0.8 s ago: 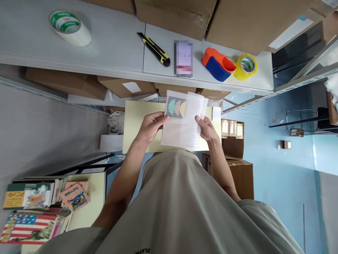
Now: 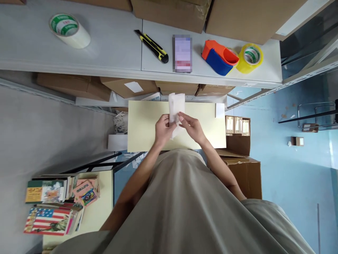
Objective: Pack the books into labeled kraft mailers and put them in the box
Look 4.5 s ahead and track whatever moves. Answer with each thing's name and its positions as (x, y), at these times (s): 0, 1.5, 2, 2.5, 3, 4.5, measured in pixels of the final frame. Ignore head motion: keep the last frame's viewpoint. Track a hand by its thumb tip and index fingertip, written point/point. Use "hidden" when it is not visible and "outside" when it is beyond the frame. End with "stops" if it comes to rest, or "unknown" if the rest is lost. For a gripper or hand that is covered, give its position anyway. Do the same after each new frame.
small book in white foam wrap: (176, 113) (154, 121) (142, 116) (138, 115) (141, 116) (141, 116)
left hand: (179, 121)/(173, 117) (146, 125)/(144, 122) (138, 123)/(137, 118) (134, 129)/(131, 125) (122, 179)/(119, 174) outside
right hand: (181, 117)/(177, 114) (158, 120)/(164, 125) (148, 116)/(152, 118) (158, 117)/(159, 114) (135, 147)/(137, 143) outside

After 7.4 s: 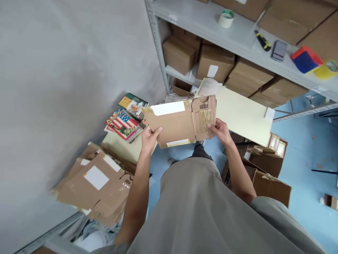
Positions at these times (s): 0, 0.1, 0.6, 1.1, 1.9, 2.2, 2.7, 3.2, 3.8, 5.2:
small labeled kraft mailer box: (180, 122) (187, 118) (233, 101) (239, 103) (241, 103) (239, 106) (243, 104) (241, 105) stops
left hand: (163, 127)/(158, 123) (171, 122)/(166, 119) (218, 98)/(212, 96) (227, 97)/(225, 97) (229, 93)/(223, 98) (232, 101)/(225, 101) (231, 99)/(227, 98) (230, 104)/(228, 95) (230, 99)/(230, 100) (229, 101)/(228, 101)
right hand: (207, 125)/(209, 124) (214, 123)/(215, 122) (255, 104)/(251, 108) (255, 108)/(249, 105) (263, 104)/(253, 105) (256, 104)/(248, 107) (260, 103)/(254, 108) (257, 107)/(257, 104) (259, 105)/(253, 109) (256, 107)/(251, 111)

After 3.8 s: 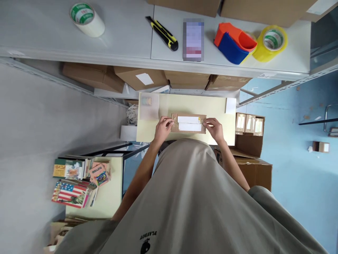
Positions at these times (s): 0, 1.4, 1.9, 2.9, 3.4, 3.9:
small labeled kraft mailer box: (189, 123) (189, 124) (188, 124) (194, 127) (188, 130) (179, 128)
orange and blue tape dispenser: (235, 44) (235, 44) (235, 44) (206, 98) (189, 112) (190, 128)
left hand: (172, 122)/(174, 122) (173, 123)/(173, 122) (174, 123)/(172, 121) (196, 114)/(193, 110) (186, 123)/(184, 120) (181, 117)/(182, 119)
right hand: (204, 123)/(203, 123) (203, 124)/(203, 123) (202, 121)/(204, 120) (199, 109)/(199, 103) (186, 122)/(191, 116) (192, 137)/(196, 131)

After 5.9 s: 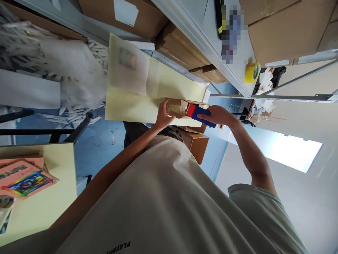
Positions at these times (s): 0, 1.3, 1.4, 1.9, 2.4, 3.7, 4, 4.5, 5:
small labeled kraft mailer box: (177, 109) (196, 109) (200, 109) (214, 110) (198, 110) (191, 113) (236, 121) (236, 121) (188, 113)
orange and blue tape dispenser: (201, 115) (199, 109) (198, 109) (209, 109) (199, 113) (196, 111) (225, 90) (243, 59) (244, 60)
left hand: (176, 115)/(170, 101) (187, 116)/(182, 100) (193, 116)/(187, 98) (192, 121)/(183, 98) (183, 117)/(185, 101) (179, 122)/(174, 100) (212, 108)/(227, 94) (224, 91)/(237, 72) (168, 112)/(163, 115)
right hand: (195, 116)/(206, 121) (193, 113)/(198, 109) (193, 113)/(196, 108) (206, 112)/(202, 106) (196, 115)/(192, 109) (194, 113)/(195, 113) (221, 94)/(220, 93) (239, 64)/(240, 56) (187, 111)/(185, 111)

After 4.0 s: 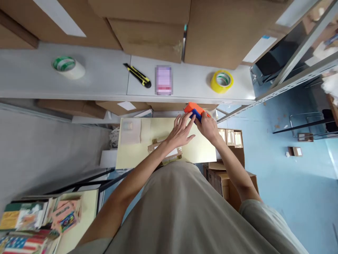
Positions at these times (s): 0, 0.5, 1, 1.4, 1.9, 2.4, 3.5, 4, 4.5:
small labeled kraft mailer box: (164, 150) (164, 150) (164, 149) (165, 149) (175, 130) (173, 135) (170, 134) (171, 137) (171, 137)
orange and blue tape dispenser: (196, 111) (192, 78) stops
left hand: (193, 135)/(195, 115) (193, 114)/(188, 92) (156, 153)/(154, 156) (155, 152)/(154, 159) (164, 144)/(162, 140) (159, 138)/(159, 133) (152, 135)/(151, 138) (128, 134)/(117, 132) (144, 138)/(140, 132)
right hand: (195, 118)/(200, 116) (193, 84)/(195, 77) (176, 146)/(180, 146) (179, 145)/(180, 149) (190, 142)/(190, 138) (188, 135)/(188, 134) (190, 133)/(190, 141) (139, 146)/(140, 141) (149, 133)/(149, 136)

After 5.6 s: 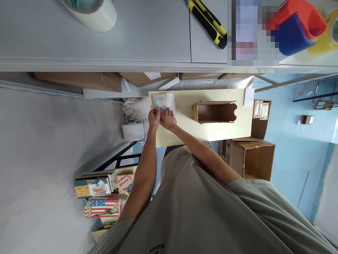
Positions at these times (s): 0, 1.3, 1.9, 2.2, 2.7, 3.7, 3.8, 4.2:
small book in white foam wrap: (164, 104) (227, 110) (214, 114) (214, 117) (222, 113) (222, 113) hidden hidden
left hand: (159, 107)/(159, 110) (214, 112)/(215, 111) (205, 117)/(205, 114) (204, 121)/(207, 119) (200, 122)/(196, 113) (202, 116)/(201, 103) (202, 115)/(201, 107) (198, 115)/(199, 113)
right hand: (160, 118)/(162, 110) (233, 111)/(222, 108) (221, 115)/(215, 111) (221, 118)/(216, 115) (241, 119)/(238, 114) (230, 116)/(231, 102) (230, 116)/(229, 105) (230, 113)/(225, 113)

